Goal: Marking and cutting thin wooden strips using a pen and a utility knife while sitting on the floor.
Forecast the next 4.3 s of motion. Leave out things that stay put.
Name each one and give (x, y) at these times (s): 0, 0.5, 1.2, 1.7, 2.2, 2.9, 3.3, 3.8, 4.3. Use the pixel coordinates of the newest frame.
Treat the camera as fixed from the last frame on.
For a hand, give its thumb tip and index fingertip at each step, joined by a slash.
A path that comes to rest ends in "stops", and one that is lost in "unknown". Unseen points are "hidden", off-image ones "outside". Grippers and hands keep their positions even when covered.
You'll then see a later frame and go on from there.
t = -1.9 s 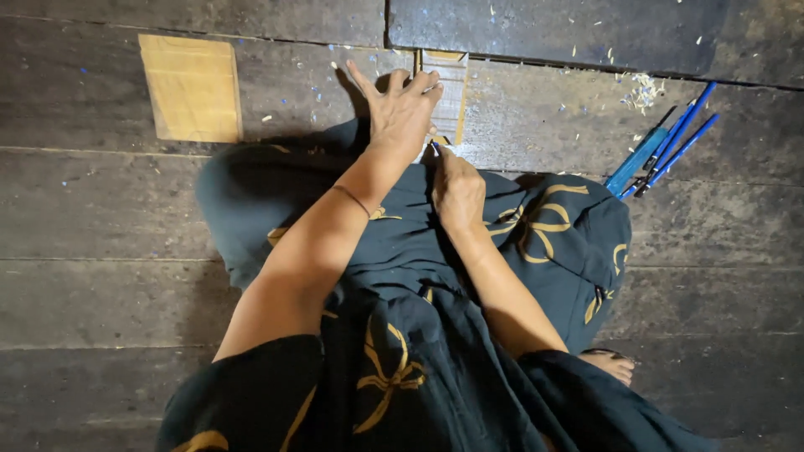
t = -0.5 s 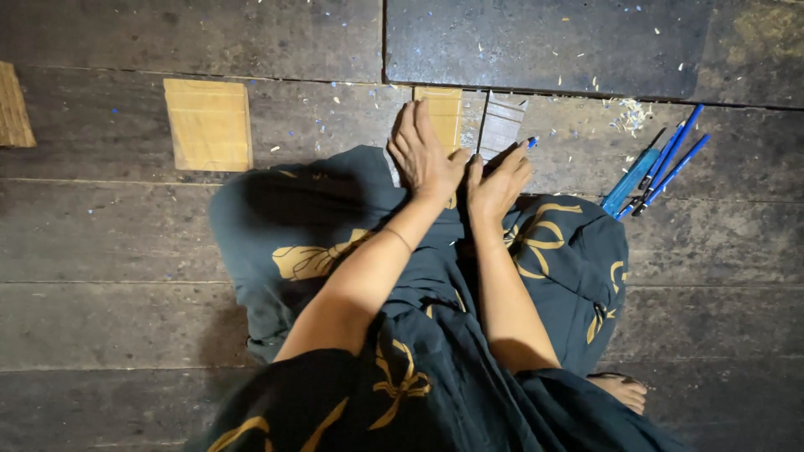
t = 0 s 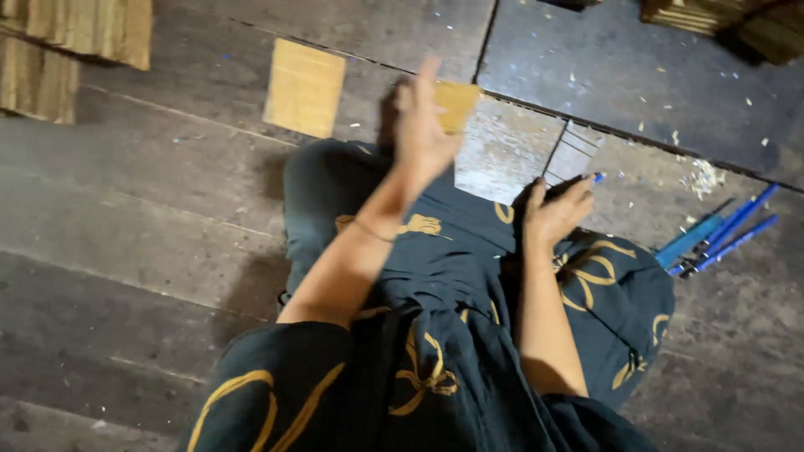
small yellow wooden slat: (452, 107) (336, 48) outside outside outside outside hidden hidden hidden
small wooden slat with brown patch: hidden hidden hidden hidden outside (534, 114) (494, 138) (490, 135) (488, 131)
grey lined template plate: (572, 156) (572, 157) (577, 159) (575, 161) (578, 159) (572, 160) (573, 159) (560, 153) (495, 147)
short blue pencil stub: (597, 178) (596, 178) (603, 176) (601, 176) (605, 173) (601, 176) (597, 177) (585, 169) (526, 152)
left hand: (452, 132)/(435, 58) (354, 91)/(320, 19) outside outside outside (514, 170)/(538, 90) (476, 181)/(498, 121) (472, 180)/(495, 121) (461, 175)/(477, 98)
right hand: (543, 181)/(596, 177) (542, 182)/(594, 177) (550, 177)/(597, 174) (550, 178)/(595, 175) (553, 176)/(600, 172) (543, 179)/(594, 174) (540, 178)/(593, 174) (524, 175)/(577, 170) (469, 166)/(521, 152)

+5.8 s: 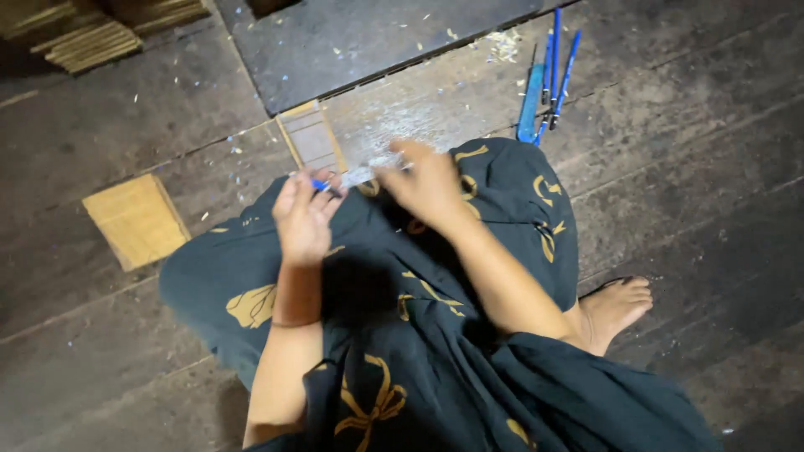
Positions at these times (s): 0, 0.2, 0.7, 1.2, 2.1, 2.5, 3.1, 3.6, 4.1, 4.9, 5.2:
short blue pencil stub: (322, 186) (317, 211) (339, 208) (358, 215) (357, 217) (363, 213) (369, 213) (350, 216) (350, 215) (343, 213) (347, 209)
teal utility knife: (531, 100) (532, 73) (554, 40) (386, 203) (361, 236) (369, 234) (387, 236) (379, 224) (363, 235) (400, 193) (361, 226)
left hand: (303, 177)/(312, 170) (304, 191)/(318, 186) (337, 217)/(345, 200) (353, 225)/(359, 206) (356, 228)/(359, 220) (360, 230)/(366, 220) (366, 232)/(370, 215) (355, 228)/(355, 209) (359, 233)/(358, 217) (339, 223)/(343, 204) (345, 224)/(351, 208)
right hand: (380, 171)/(388, 146) (507, 85)/(522, 69) (542, 69)/(566, 38) (383, 212)/(364, 179) (361, 238)/(343, 209) (366, 236)/(349, 211) (368, 235)/(353, 212) (368, 224)/(353, 198) (355, 237)/(338, 214) (391, 195)/(380, 172) (354, 230)/(337, 201)

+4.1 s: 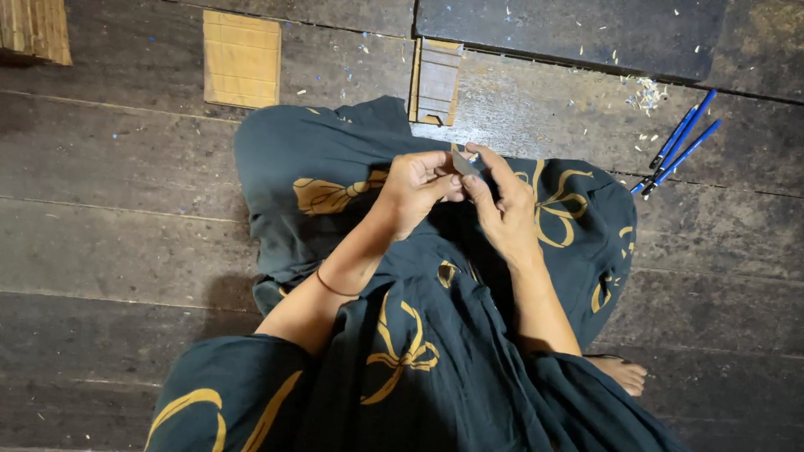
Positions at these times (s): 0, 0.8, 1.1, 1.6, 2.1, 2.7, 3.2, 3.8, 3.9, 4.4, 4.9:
short blue pencil stub: (466, 158) (457, 154) (463, 152) (464, 154) (462, 165) (448, 155) (451, 163) (450, 141) (446, 142) (459, 152) (454, 124)
teal utility knife: (482, 180) (526, 165) (481, 173) (482, 176) (493, 173) (478, 166) (488, 158) (501, 148) (480, 157) (539, 165) (587, 127)
left hand: (465, 178)/(470, 164) (452, 160)/(460, 146) (454, 164)/(464, 154) (457, 166)/(468, 161) (457, 165)/(466, 159) (451, 153)/(463, 143) (444, 163)/(459, 156) (447, 142)/(455, 133) (448, 143)/(458, 138) (454, 149)/(468, 147) (454, 117)/(459, 110)
right hand: (472, 177)/(470, 148) (515, 161)/(517, 135) (471, 172)/(472, 137) (470, 169)/(469, 140) (474, 165)/(472, 138) (471, 162)/(474, 127) (543, 135)/(539, 114) (484, 136)/(487, 100) (467, 149)/(470, 110) (508, 125)/(499, 116) (529, 98)/(547, 84)

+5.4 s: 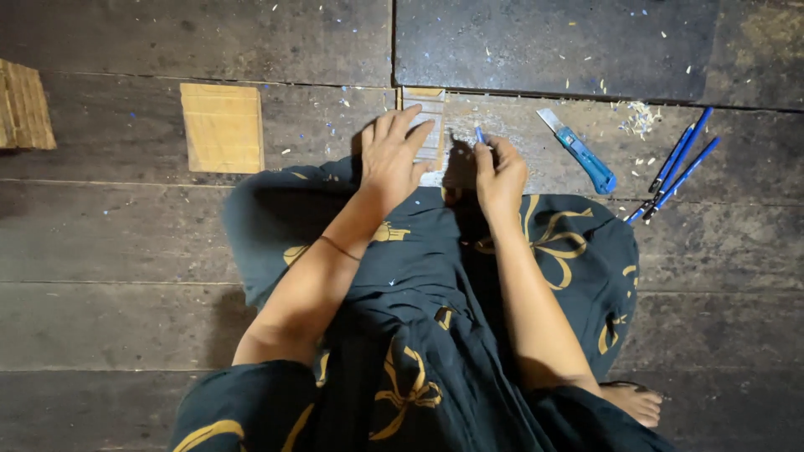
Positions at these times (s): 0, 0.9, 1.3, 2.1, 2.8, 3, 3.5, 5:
short blue pencil stub: (480, 137) (452, 115) (449, 99) (457, 119) (449, 94) (448, 120) hidden (400, 138)
left hand: (427, 165)/(432, 125) (424, 168)/(422, 123) (424, 169)/(422, 124) (424, 167)/(422, 124) (424, 167)/(423, 124) (425, 167)/(422, 123) (424, 166)/(423, 122) (422, 116)/(431, 17)
right hand: (482, 146)/(480, 139) (453, 123)/(452, 118) (453, 104)/(452, 101) (464, 133)/(461, 125) (459, 108)/(455, 107) (461, 131)/(458, 135) (456, 151)/(455, 155) (407, 155)/(397, 139)

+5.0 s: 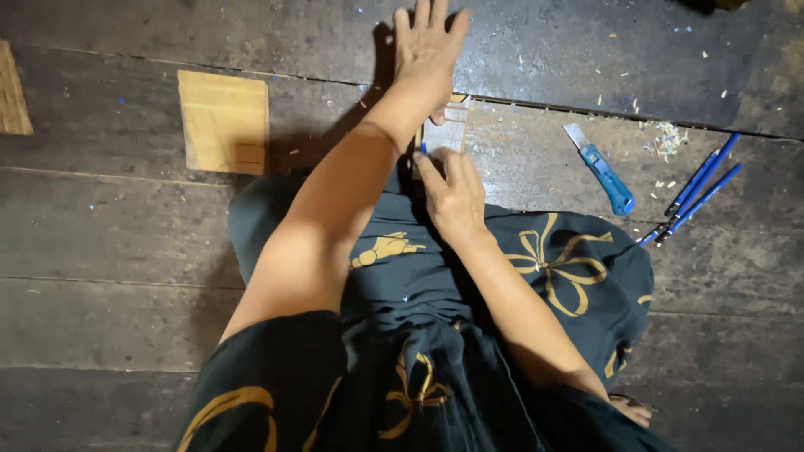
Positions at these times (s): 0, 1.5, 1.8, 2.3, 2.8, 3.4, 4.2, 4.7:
short blue pencil stub: (423, 149) hidden hidden hidden (469, 148) (432, 89) stops
left hand: (443, 121)/(463, 12) (432, 95)/outside (445, 115)/outside (421, 92)/outside (443, 117)/(404, 17) (432, 112)/(385, 10) (435, 114)/(390, 5) (436, 114)/(392, 6)
right hand: (428, 167)/(421, 151) (426, 135)/(414, 116) (426, 204)/(412, 182) (426, 128)/(418, 121) (474, 155)/(473, 148) (440, 103)/(441, 91) (448, 94)/(444, 91) (446, 89)/(443, 91)

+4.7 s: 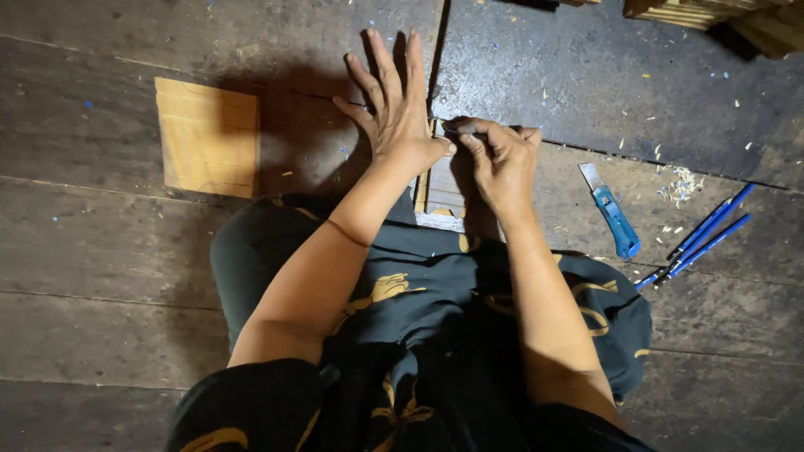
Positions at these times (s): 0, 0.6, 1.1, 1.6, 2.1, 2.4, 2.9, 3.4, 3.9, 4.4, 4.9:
grey lined template plate: (450, 172) (450, 172) (450, 172) (450, 172) (450, 172) (450, 172) (450, 172) (450, 172) (450, 172) (450, 172) (472, 175)
short blue pencil stub: (452, 128) (456, 127) (466, 129) (474, 131) (483, 130) (474, 151) (459, 185) (444, 220) hidden hidden hidden
left hand: (448, 149)/(412, 33) (448, 148)/(414, 33) (451, 148)/(413, 33) (449, 148)/(414, 35) (438, 147)/(415, 36) (435, 148)/(415, 36) (445, 149)/(416, 39) (446, 148)/(425, 53) (449, 146)/(428, 55) (448, 145)/(425, 53) (449, 133)/(412, 61)
right hand: (463, 132)/(460, 133) (468, 133)/(465, 134) (471, 135)/(470, 133) (478, 135)/(474, 133) (499, 135)/(483, 132) (514, 137)/(486, 127) (478, 191)/(474, 177) (448, 236)/(447, 227) (442, 248)/(439, 231) (464, 242)/(451, 229) (450, 201)/(488, 176)

